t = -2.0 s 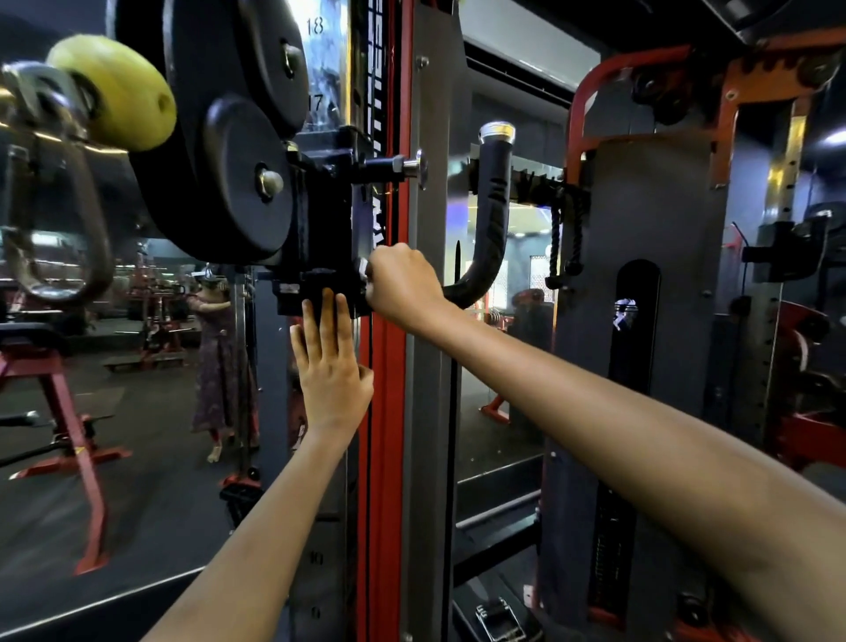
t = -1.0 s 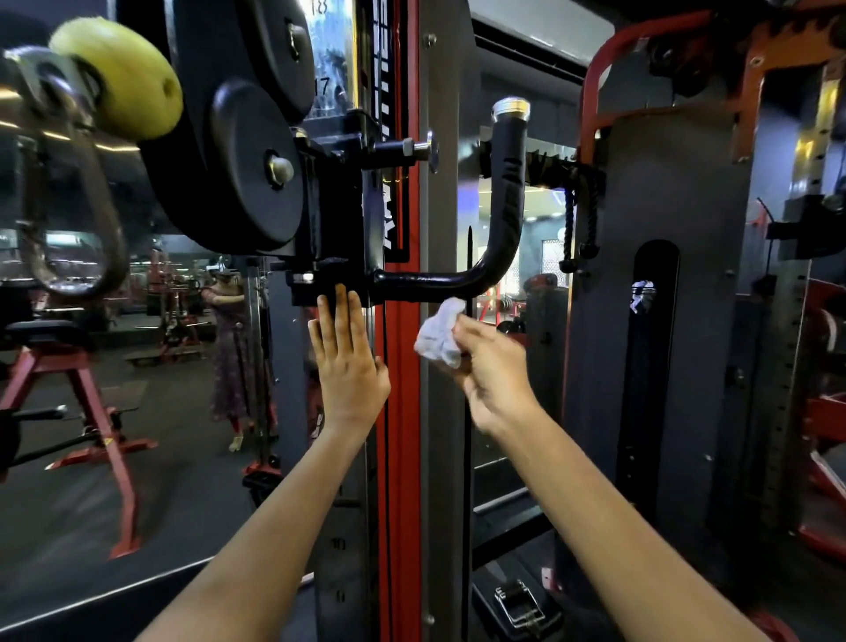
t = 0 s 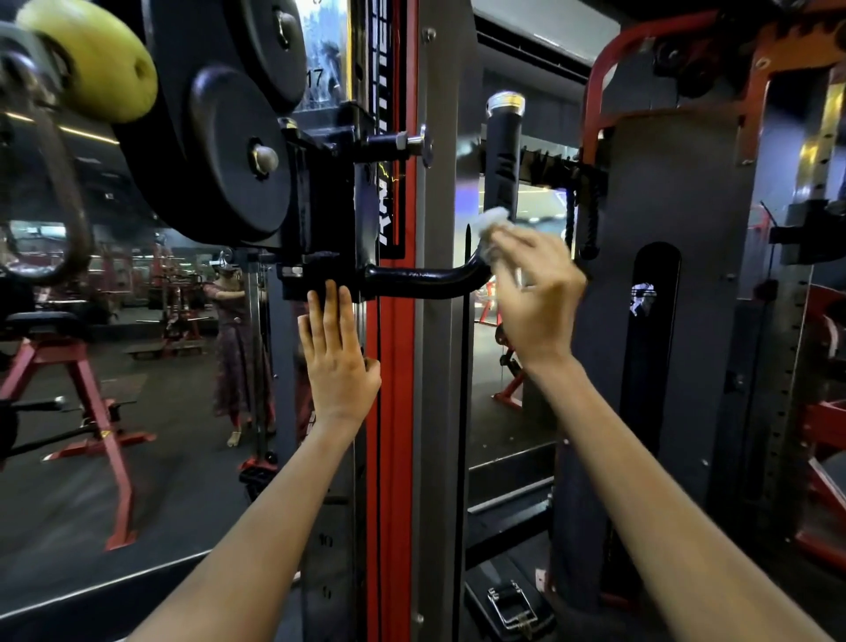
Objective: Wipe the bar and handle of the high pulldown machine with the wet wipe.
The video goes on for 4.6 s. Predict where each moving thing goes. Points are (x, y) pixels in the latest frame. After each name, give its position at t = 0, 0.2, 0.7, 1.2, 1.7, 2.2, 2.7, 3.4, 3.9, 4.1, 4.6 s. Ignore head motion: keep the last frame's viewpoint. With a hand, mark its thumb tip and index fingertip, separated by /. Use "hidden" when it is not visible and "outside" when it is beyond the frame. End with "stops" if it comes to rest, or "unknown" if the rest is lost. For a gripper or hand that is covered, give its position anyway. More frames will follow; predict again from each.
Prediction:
white wet wipe: (493, 225) (433, 265) (425, 277) (377, 263) (426, 269) (428, 262) (474, 192) (486, 139) (509, 130) (497, 180) (493, 191)
left hand: (361, 353)/(331, 285) (361, 354)/(333, 285) (360, 355)/(333, 286) (359, 358)/(333, 286) (359, 359)/(336, 286) (405, 315)/(396, 247) (407, 308)/(401, 263) (415, 307)/(404, 272) (429, 304)/(406, 265) (436, 307)/(406, 268) (451, 311)/(404, 273)
right hand: (499, 251)/(493, 231) (452, 281)/(431, 268) (453, 293)/(431, 294) (402, 280)/(379, 278) (450, 268)/(434, 275) (450, 266)/(439, 273) (504, 211)/(486, 218) (535, 151)/(493, 148) (530, 157)/(507, 152) (525, 175)/(504, 175) (514, 198)/(493, 202)

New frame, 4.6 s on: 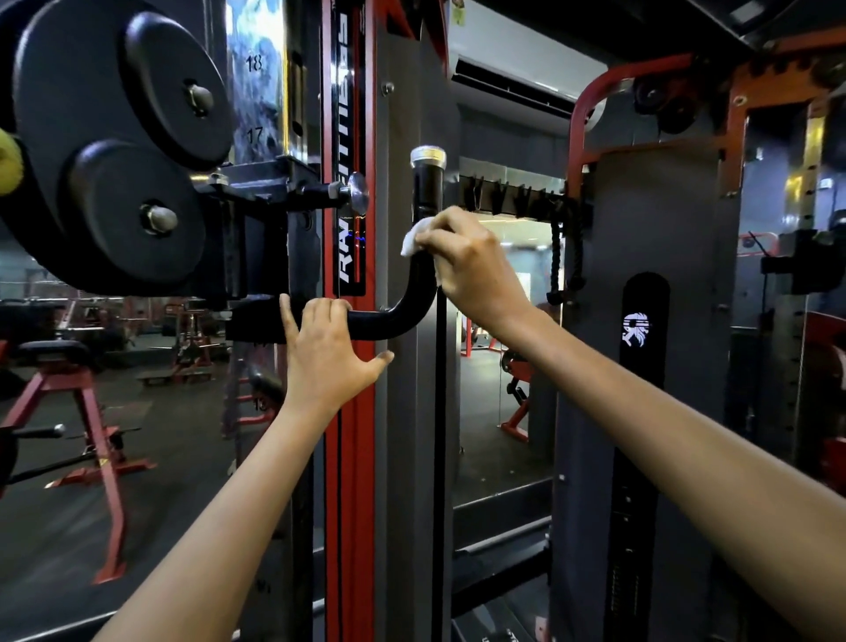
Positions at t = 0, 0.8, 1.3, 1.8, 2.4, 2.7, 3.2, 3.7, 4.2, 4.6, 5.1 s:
white wet wipe: (415, 237) (413, 164) (413, 176) (410, 282) (395, 303) (420, 160) (423, 219) (429, 217) (416, 163) (404, 151) (401, 168)
left hand: (389, 351)/(344, 313) (384, 364)/(344, 317) (380, 358)/(343, 309) (378, 365)/(346, 311) (372, 367)/(346, 314) (375, 363)/(346, 312) (377, 362)/(346, 314) (377, 361)/(344, 314) (376, 355)/(348, 316) (374, 354)/(348, 317) (374, 348)/(347, 316)
right hand: (437, 244)/(416, 247) (438, 178)/(416, 177) (438, 185)/(414, 182) (423, 304)/(402, 292) (417, 324)/(394, 312) (453, 174)/(425, 169) (455, 226)/(424, 221) (455, 206)/(432, 198) (449, 168)/(413, 173) (420, 141)/(414, 158) (415, 150)/(405, 164)

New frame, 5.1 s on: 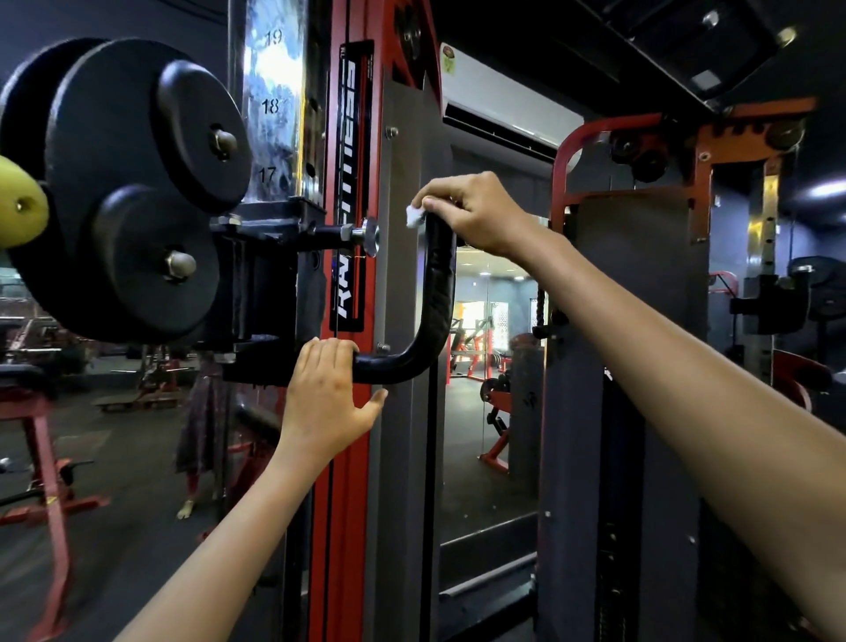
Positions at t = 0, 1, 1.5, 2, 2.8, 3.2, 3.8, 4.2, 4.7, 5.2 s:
white wet wipe: (415, 214) (434, 198) (438, 213) (450, 264) (441, 253) (440, 286) (419, 322) (391, 356) (380, 364) (349, 362)
left hand: (378, 391)/(351, 358) (392, 388)/(355, 364) (389, 395)/(351, 363) (385, 406)/(351, 358) (381, 408)/(350, 357) (376, 413)/(348, 353) (356, 425)/(344, 348) (324, 409)/(330, 343) (296, 415)/(304, 345) (294, 454)/(278, 385)
right hand: (431, 199)/(418, 211) (444, 227)/(450, 199) (448, 247)/(453, 207) (452, 301)/(445, 267) (449, 277)/(447, 261) (453, 303)/(448, 289) (424, 349)/(413, 338) (416, 369)/(402, 369) (418, 393)/(393, 371) (374, 375)/(358, 368)

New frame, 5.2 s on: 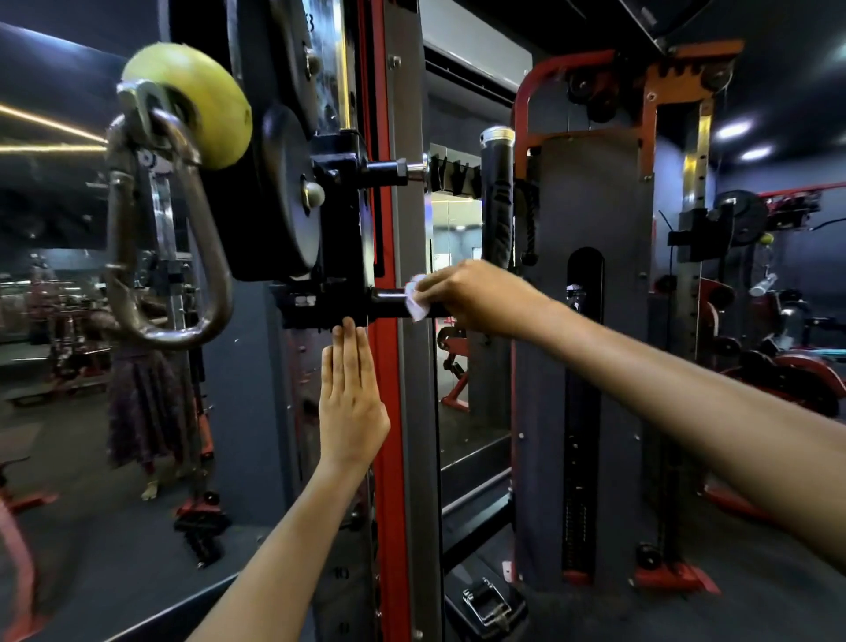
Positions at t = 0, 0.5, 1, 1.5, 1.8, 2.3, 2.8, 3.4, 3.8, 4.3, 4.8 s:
white wet wipe: (416, 297) (386, 297) (424, 296) (485, 194) (492, 170) (513, 153) (523, 160) (505, 199) (461, 280) (501, 211) (512, 237)
left hand: (357, 393)/(348, 325) (355, 392)/(350, 325) (408, 348)/(388, 276) (407, 334)/(405, 287) (420, 331)/(404, 282) (450, 323)/(409, 287) (457, 323)/(414, 291) (444, 335)/(410, 292) (434, 333)/(413, 292) (420, 346)/(410, 291) (431, 344)/(408, 292)
right hand: (443, 307)/(425, 302) (421, 316)/(398, 326) (464, 302)/(434, 299) (516, 178)/(492, 198) (519, 203)/(493, 187) (530, 173)/(511, 164) (526, 176)/(520, 167) (514, 219)/(508, 209) (470, 299)/(452, 292) (528, 218)/(518, 212) (529, 245)/(522, 231)

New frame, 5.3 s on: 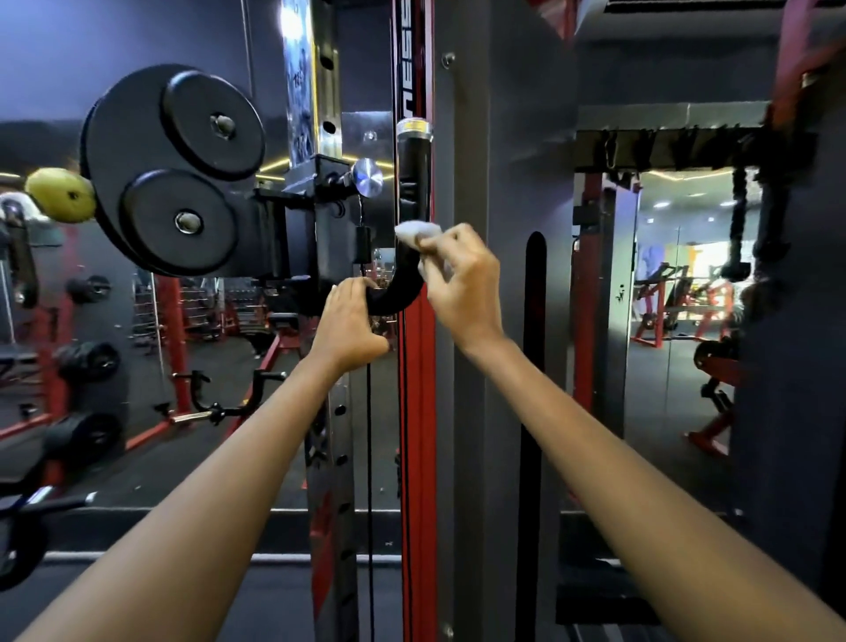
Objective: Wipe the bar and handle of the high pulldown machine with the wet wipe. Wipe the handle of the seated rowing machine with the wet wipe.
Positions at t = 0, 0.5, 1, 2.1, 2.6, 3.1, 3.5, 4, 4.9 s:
white wet wipe: (416, 234) (423, 187) (415, 311) outside outside hidden hidden hidden hidden
left hand: (378, 339)/(372, 289) (378, 342)/(372, 290) (377, 361)/(356, 282) outside outside outside unknown
right hand: (436, 259)/(425, 244) (442, 220)/(434, 204) (429, 330)/(420, 317) outside outside unknown

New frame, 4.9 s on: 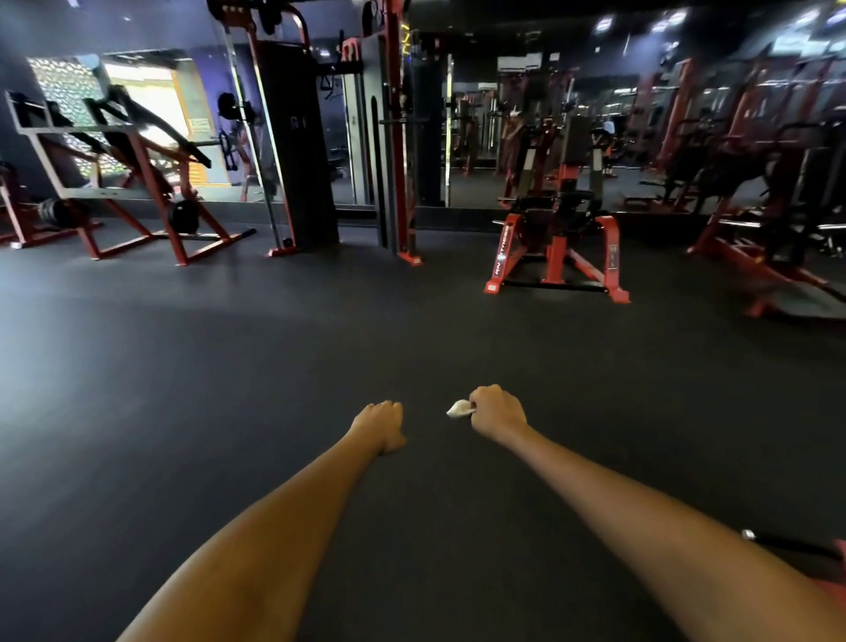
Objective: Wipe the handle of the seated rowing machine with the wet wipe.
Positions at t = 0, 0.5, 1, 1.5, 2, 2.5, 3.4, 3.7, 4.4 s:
white wet wipe: (460, 409) (477, 287) (516, 239) (582, 207) (617, 193) (654, 185) (676, 170) (684, 166) (649, 156)
left hand: (408, 431)/(398, 411) (453, 308)/(446, 299) (497, 247)/(495, 241) (567, 221)/(565, 216) (602, 202)/(602, 199) (637, 196)/(636, 193) (666, 178)/(664, 175) (671, 176)/(669, 173) (643, 167)/(639, 165)
right hand: (486, 406)/(476, 403) (493, 289)/(486, 291) (529, 238)/(525, 239) (590, 208)/(589, 210) (623, 193)/(623, 194) (659, 186)/(658, 187) (682, 169)/(680, 170) (687, 166)/(687, 167) (653, 155)/(649, 156)

